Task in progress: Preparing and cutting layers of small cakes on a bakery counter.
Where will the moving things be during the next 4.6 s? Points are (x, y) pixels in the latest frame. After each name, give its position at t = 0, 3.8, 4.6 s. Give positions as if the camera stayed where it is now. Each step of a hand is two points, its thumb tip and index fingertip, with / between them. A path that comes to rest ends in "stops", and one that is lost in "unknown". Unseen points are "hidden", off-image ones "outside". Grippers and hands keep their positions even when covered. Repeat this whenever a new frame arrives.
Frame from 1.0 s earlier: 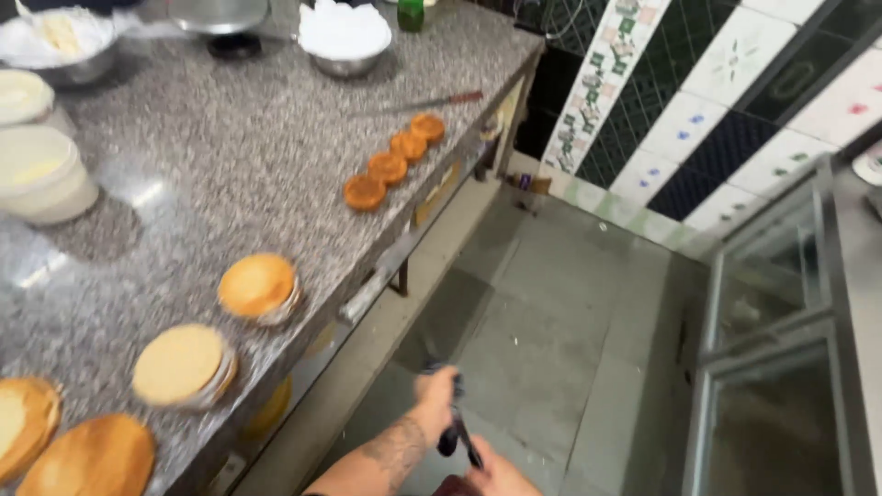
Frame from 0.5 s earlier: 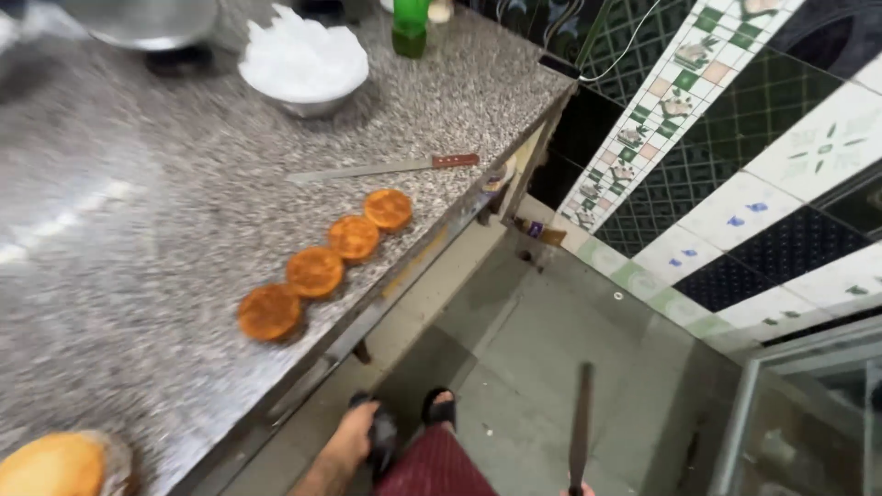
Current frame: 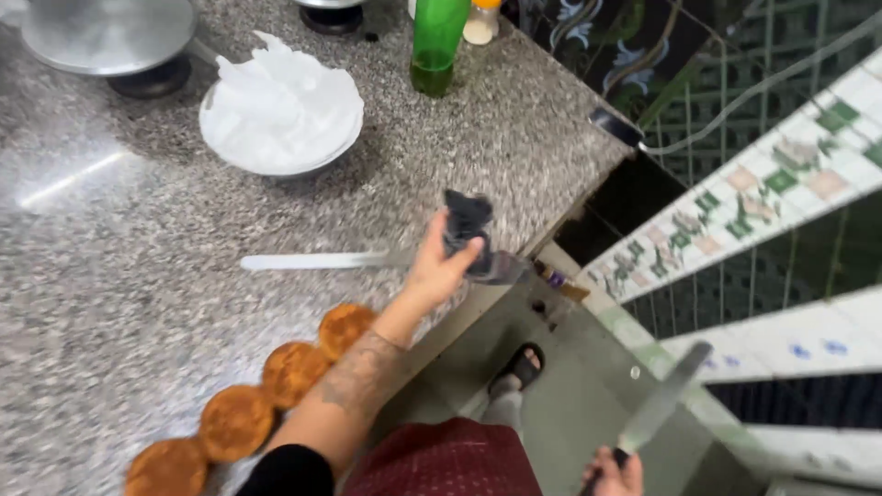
black-handled palette knife: (659, 406) (468, 186) (468, 186)
long wooden-handled cake knife: (379, 259) (347, 269) (366, 292)
left hand: (476, 247)/(466, 223) (394, 460)/(385, 462) outside
right hand: (584, 469)/(596, 447) (405, 284)/(394, 274) (412, 294)/(413, 286)

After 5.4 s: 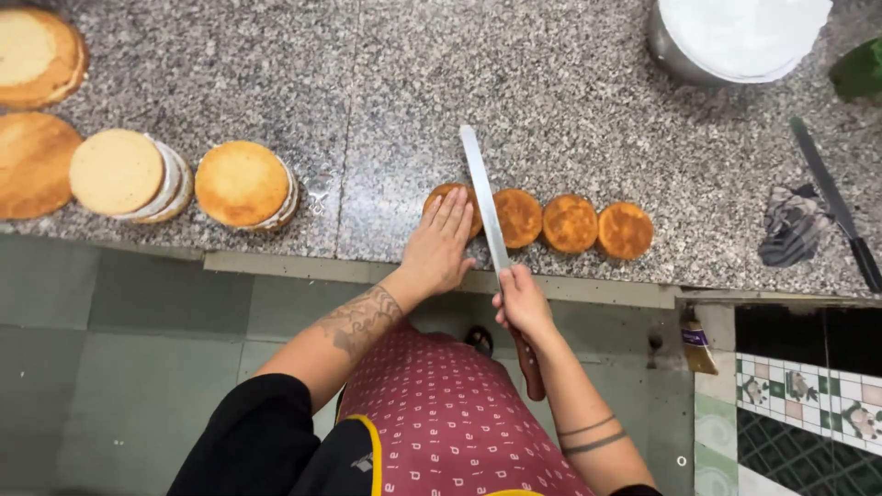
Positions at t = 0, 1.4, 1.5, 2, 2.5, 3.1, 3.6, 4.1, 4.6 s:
long wooden-handled cake knife: (500, 259) (506, 265) (504, 260) (498, 260) (491, 264) (489, 294) (542, 291) (580, 305) (566, 303)
left hand: (472, 264)/(465, 205) (456, 247)/(440, 194) (459, 249)/(451, 202) (458, 242)/(454, 202) (449, 241)/(434, 194) (450, 250)/(410, 200) (479, 258)/(451, 188) (539, 263)/(549, 210) (544, 250)/(548, 209)
right hand: (504, 276)/(501, 286) (510, 277)/(511, 286) (508, 270)/(509, 281) (501, 268)/(504, 279) (499, 279)/(497, 279) (497, 305)/(503, 315) (545, 305)/(538, 313) (579, 309)/(574, 319) (564, 306)/(563, 319)

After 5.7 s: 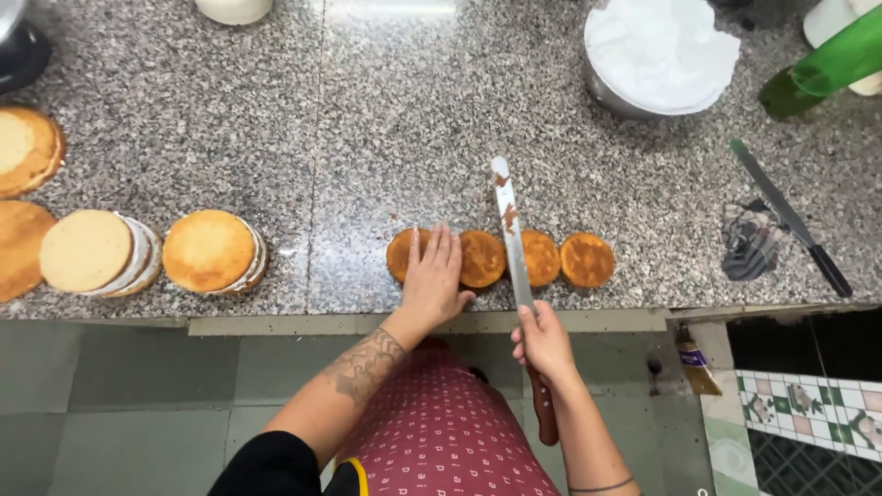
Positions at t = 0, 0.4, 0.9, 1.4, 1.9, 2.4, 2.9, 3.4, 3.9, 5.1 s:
long wooden-handled cake knife: (522, 296) (630, 288) (636, 321) (612, 329) (608, 324) (612, 330) (600, 346) (594, 340) (585, 325) (611, 324)
left hand: (470, 297)/(453, 234) (467, 291)/(460, 239) (465, 293)/(458, 241) (578, 309)/(594, 257) (581, 310)/(596, 261) (582, 311)/(595, 262) (579, 311)/(593, 262) (596, 312)/(585, 255) (560, 279)/(563, 243) (458, 285)/(454, 255)
right hand: (523, 306)/(519, 310) (618, 311)/(618, 309) (625, 342)/(616, 342) (611, 337)/(602, 347) (608, 330)/(598, 340) (610, 338)/(602, 350) (598, 347)/(591, 360) (592, 345)/(586, 357) (586, 334)/(580, 347) (611, 326)/(599, 336)

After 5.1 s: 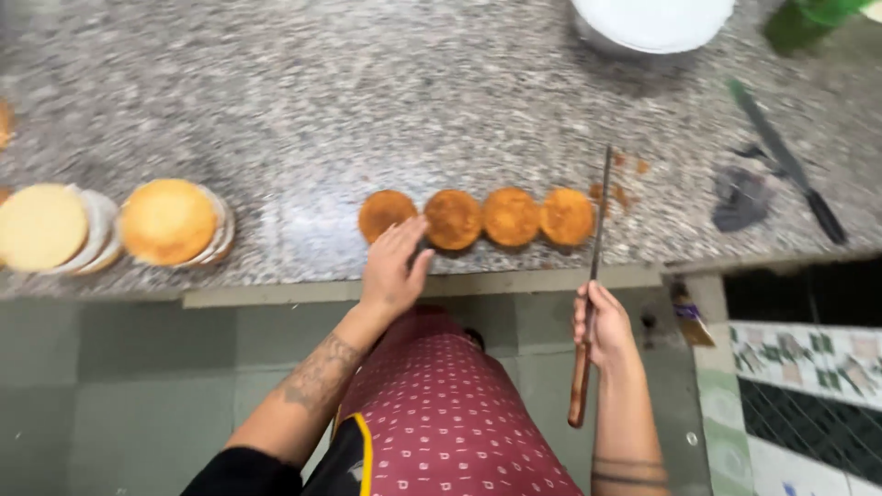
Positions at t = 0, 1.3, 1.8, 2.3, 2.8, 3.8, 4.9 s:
long wooden-handled cake knife: (593, 282) (490, 289) (475, 303) (479, 295) (594, 278) (599, 304) (640, 187)
small round cake: (387, 218) (383, 219) (389, 223) (390, 222) (389, 220) (412, 224) (391, 222)
left hand: (429, 251)/(424, 219) (432, 249)/(405, 197) (430, 249)/(401, 200) (420, 250)/(387, 203) (421, 244)/(394, 204) (564, 224)/(544, 176) (402, 215)/(389, 178)
right hand: (592, 284)/(580, 295) (487, 304)/(492, 320) (476, 316)/(486, 334) (485, 310)/(485, 323) (577, 306)/(571, 299) (589, 346)/(578, 353) (569, 219)/(592, 165)

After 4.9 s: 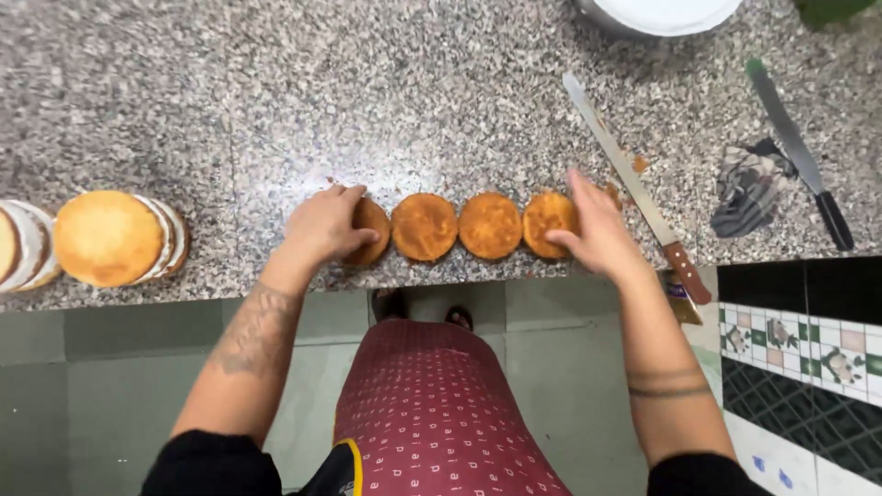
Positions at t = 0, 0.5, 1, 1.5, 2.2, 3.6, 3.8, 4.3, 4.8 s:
long wooden-handled cake knife: (637, 190) (637, 190) (637, 190) (637, 190) (637, 190) (624, 219) (609, 244) (584, 250) (577, 245)
small round cake: (551, 225) (570, 214) (566, 220) (566, 220) (566, 220) (566, 220) (555, 219) (565, 219) (567, 217)
left hand: (372, 226)/(357, 183) (351, 253)/(336, 223) (428, 246)/(408, 191) (426, 263)/(426, 219) (444, 257)/(436, 188) (559, 257)/(558, 183) (544, 255)/(558, 190) (587, 268)/(555, 199) (596, 269)/(562, 199)
right hand: (556, 227)/(584, 168) (566, 246)/(579, 210) (476, 248)/(500, 184) (498, 253)/(506, 226) (480, 245)/(502, 183) (637, 270)/(640, 257) (594, 311)/(593, 303) (576, 291)/(568, 297) (574, 292)/(569, 310)

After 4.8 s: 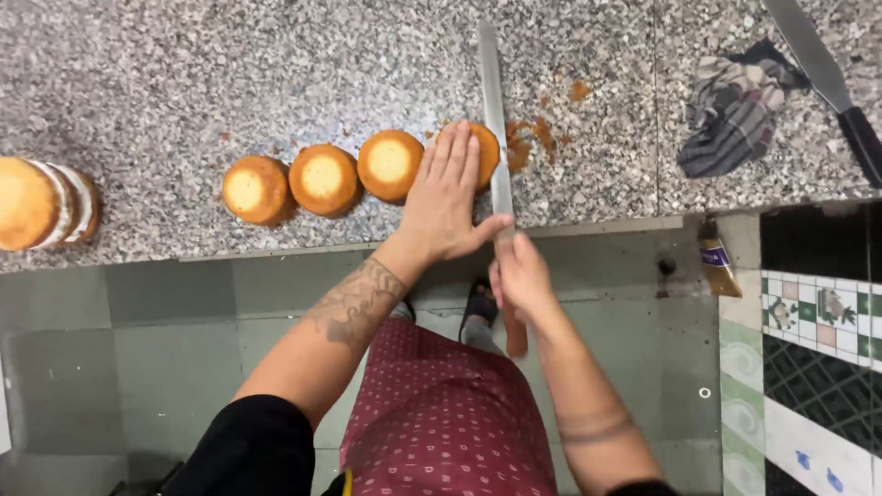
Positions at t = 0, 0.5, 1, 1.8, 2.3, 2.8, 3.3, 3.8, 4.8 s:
long wooden-handled cake knife: (502, 190) (489, 196) (466, 257) (472, 193) (443, 216) (440, 204) (416, 208) (385, 288) (389, 289)
small round cake: (391, 165) (391, 165) (391, 165) (391, 165) (391, 165) (392, 180) (392, 171) (387, 175) (375, 174)
left hand: (511, 216)/(469, 134) (514, 221)/(474, 139) (514, 218)/(478, 138) (520, 231)/(479, 144) (458, 152)/(443, 103) (426, 228)/(392, 152) (436, 228)/(394, 146) (429, 236)/(401, 150) (403, 219)/(387, 162)
right hand: (505, 248)/(502, 268) (487, 255)/(481, 272) (465, 297)/(458, 307) (479, 268)/(474, 283) (453, 231)/(448, 245) (448, 248)/(446, 268) (418, 273)/(413, 282) (392, 305)/(387, 300) (399, 323)/(399, 342)

